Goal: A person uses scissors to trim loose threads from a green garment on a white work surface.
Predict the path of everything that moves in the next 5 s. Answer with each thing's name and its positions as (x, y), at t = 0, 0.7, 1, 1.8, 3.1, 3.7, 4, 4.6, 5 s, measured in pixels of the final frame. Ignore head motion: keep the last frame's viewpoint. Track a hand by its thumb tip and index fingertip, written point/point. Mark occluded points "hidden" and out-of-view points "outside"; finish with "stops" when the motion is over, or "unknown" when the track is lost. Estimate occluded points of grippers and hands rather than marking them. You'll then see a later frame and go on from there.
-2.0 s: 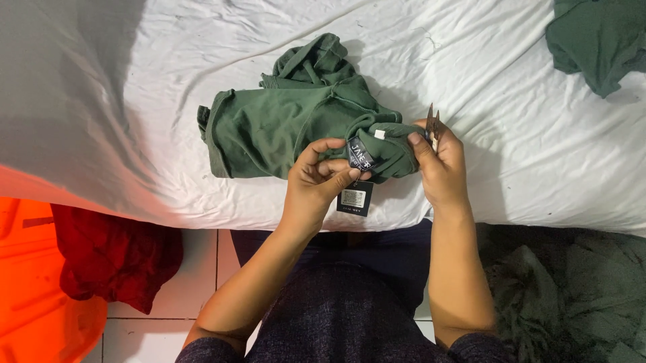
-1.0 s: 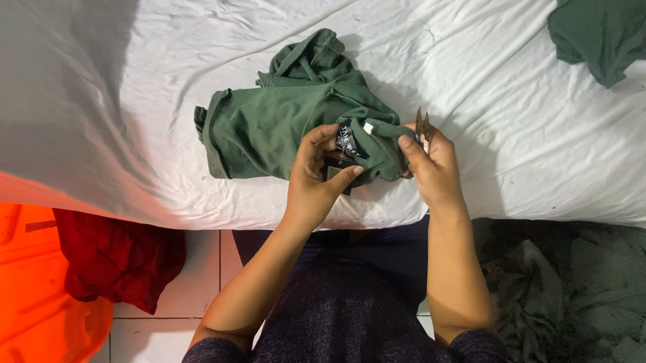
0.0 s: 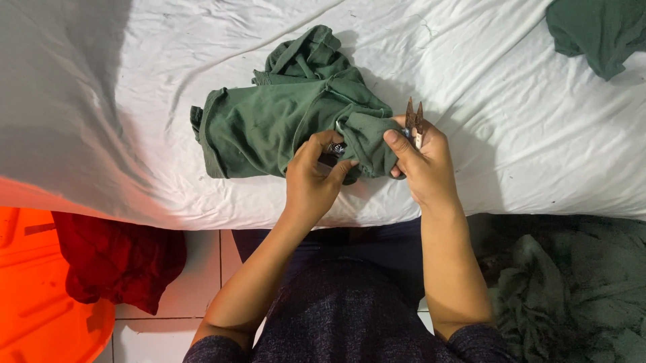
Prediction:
small thread snips: (415, 128) (330, 223) (415, 184) (426, 172) (430, 165) (418, 164) (411, 156) (391, 181) (415, 179)
left hand: (355, 162)/(337, 141) (339, 163)/(326, 148) (300, 132)/(302, 147) (265, 139)/(263, 130) (252, 135)/(264, 139) (348, 183)/(345, 177) (364, 174)/(358, 162) (363, 177)/(361, 153) (356, 173)/(356, 147)
right hand: (386, 129)/(386, 127) (326, 210)/(317, 208) (401, 170)/(402, 169) (403, 168)/(402, 168) (404, 161)/(403, 161) (393, 161)/(396, 165) (385, 155)/(394, 164) (363, 165)/(369, 155) (396, 172)/(395, 179)

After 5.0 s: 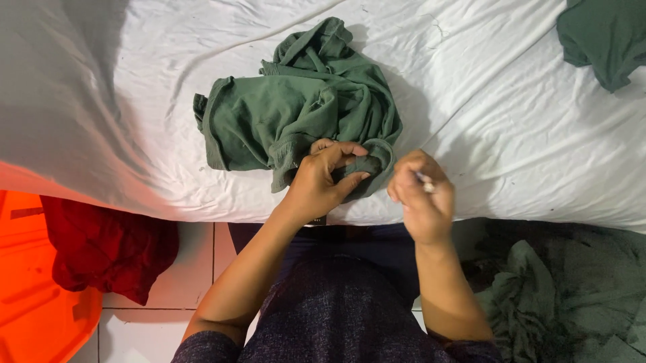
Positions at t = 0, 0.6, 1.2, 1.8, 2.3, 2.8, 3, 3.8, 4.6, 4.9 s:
small thread snips: (424, 182) (431, 187) (417, 149) (421, 169) (412, 187) (400, 194) (389, 188) (394, 194) (396, 195) (389, 197)
left hand: (363, 173)/(364, 146) (355, 164)/(354, 136) (342, 154)/(351, 170) (330, 168)/(350, 145) (296, 167)/(297, 163) (304, 180)/(321, 154) (321, 186)/(335, 163) (345, 171)/(346, 167) stops
right hand: (405, 174)/(404, 181) (397, 185)/(415, 164) (396, 152)/(391, 153) (378, 176)/(396, 157) (407, 174)/(406, 182) (359, 194)/(388, 169) (364, 173)/(374, 173) (370, 174)/(373, 173) (367, 175)/(371, 177) (356, 184)/(366, 169)

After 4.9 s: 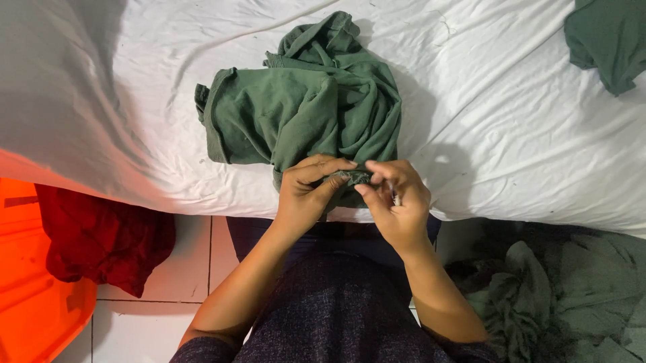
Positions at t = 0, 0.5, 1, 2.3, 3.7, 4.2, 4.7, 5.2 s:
small thread snips: (394, 195) (372, 219) (380, 214) (392, 197) (397, 187) (399, 182) (410, 187) (407, 190)
left hand: (351, 171)/(356, 163) (340, 171)/(345, 165) (340, 173)/(345, 171) (354, 182)/(356, 173) (339, 173)/(351, 177) (345, 175)/(353, 177) (334, 167)/(344, 171) (334, 189)/(338, 194)
right hand: (360, 181)/(371, 166) (362, 184)/(355, 188) (366, 184)/(360, 184) (369, 177)/(370, 178) (366, 185)/(371, 171) (371, 181)/(373, 176) (382, 181)/(385, 168) (389, 177)/(386, 174)

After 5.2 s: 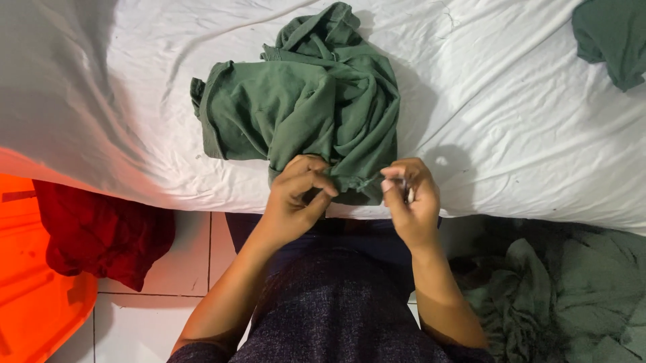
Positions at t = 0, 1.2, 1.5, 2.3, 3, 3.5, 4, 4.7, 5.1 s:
green shirt with black hang tag: (306, 104) (305, 106) (305, 105) (346, 106) (345, 121) (342, 122) (348, 121) stops
small thread snips: (407, 189) (381, 183) (387, 180) (511, 100) (428, 102) (434, 114) (383, 174) (404, 212) (405, 137)
left hand: (331, 188)/(336, 193) (322, 187)/(320, 192) (321, 186)/(317, 191) (286, 121)/(272, 121) (339, 167)/(336, 155) (338, 165)/(331, 147) (327, 136)/(337, 128) (290, 110)/(323, 113) (295, 121)/(329, 119)
right hand: (388, 175)/(386, 172) (357, 171)/(356, 166) (373, 172)/(364, 180) (445, 86)/(469, 87) (400, 98)/(414, 94) (398, 111)/(417, 99) (355, 159)/(364, 143) (379, 214)/(377, 210) (372, 133)/(385, 124)

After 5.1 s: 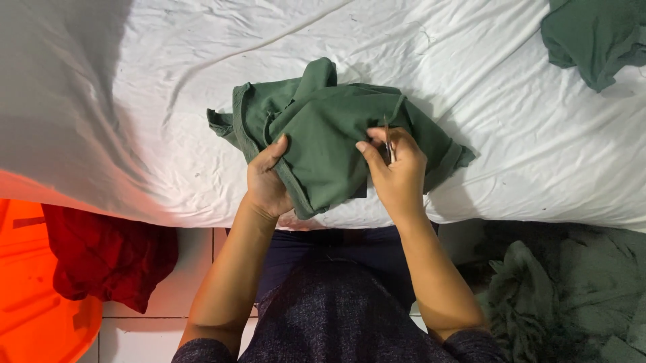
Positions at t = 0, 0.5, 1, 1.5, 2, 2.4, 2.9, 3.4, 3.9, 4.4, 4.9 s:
small thread snips: (389, 144) (401, 229) (407, 141) (426, 167) (387, 179) (401, 197) (413, 176) (392, 167) (446, 114) (431, 109) (443, 116)
left hand: (285, 135)/(317, 132) (323, 164)/(320, 137) (350, 160)/(329, 127) (339, 158)/(323, 128) (340, 160)/(326, 132) (339, 159)/(326, 130) (323, 157)/(314, 128) (300, 158)/(303, 120) (282, 111)/(288, 108) (279, 109)/(257, 87) (296, 138)/(300, 129)
right hand: (357, 142)/(369, 134) (370, 243)/(375, 249) (379, 138)/(384, 135) (389, 159)/(398, 160) (355, 162)/(364, 167) (374, 191)/(371, 188) (384, 176)/(383, 188) (372, 161)/(378, 156) (415, 114)/(412, 116) (400, 103)/(396, 113) (409, 111)/(409, 115)

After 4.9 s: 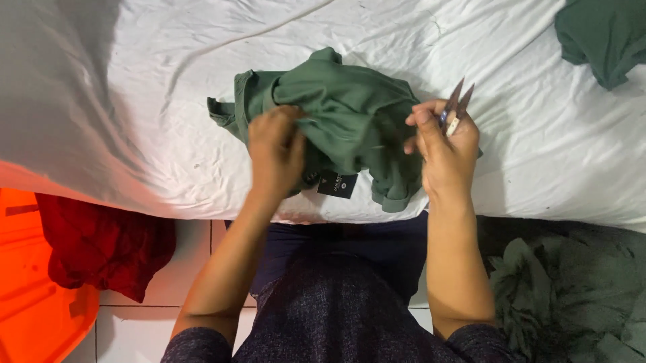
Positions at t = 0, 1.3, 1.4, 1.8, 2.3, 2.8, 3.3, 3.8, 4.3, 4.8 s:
green shirt with black hang tag: (338, 121) (357, 110) (355, 110) (357, 111) (355, 110) (351, 108) (345, 104) stops
small thread snips: (454, 112) (540, 153) (534, 148) (547, 142) (529, 133) (530, 130) (500, 113) (411, 167) (423, 141) (372, 152)
left hand: (299, 131)/(304, 122) (272, 138)/(275, 96) (259, 133)/(268, 113) (362, 141)/(359, 131) (321, 129)/(327, 131) (357, 208)/(364, 184) (352, 113)/(346, 106) (320, 86)/(342, 95) (336, 151)/(331, 132) (336, 143)/(333, 144)
right hand: (418, 106)/(418, 110) (508, 154)/(510, 133) (504, 150)/(507, 130) (510, 146)/(522, 131) (507, 138)/(512, 125) (506, 133)/(507, 121) (472, 104)/(473, 90) (389, 157)/(395, 159) (392, 122)/(399, 126) (335, 146)/(339, 140)

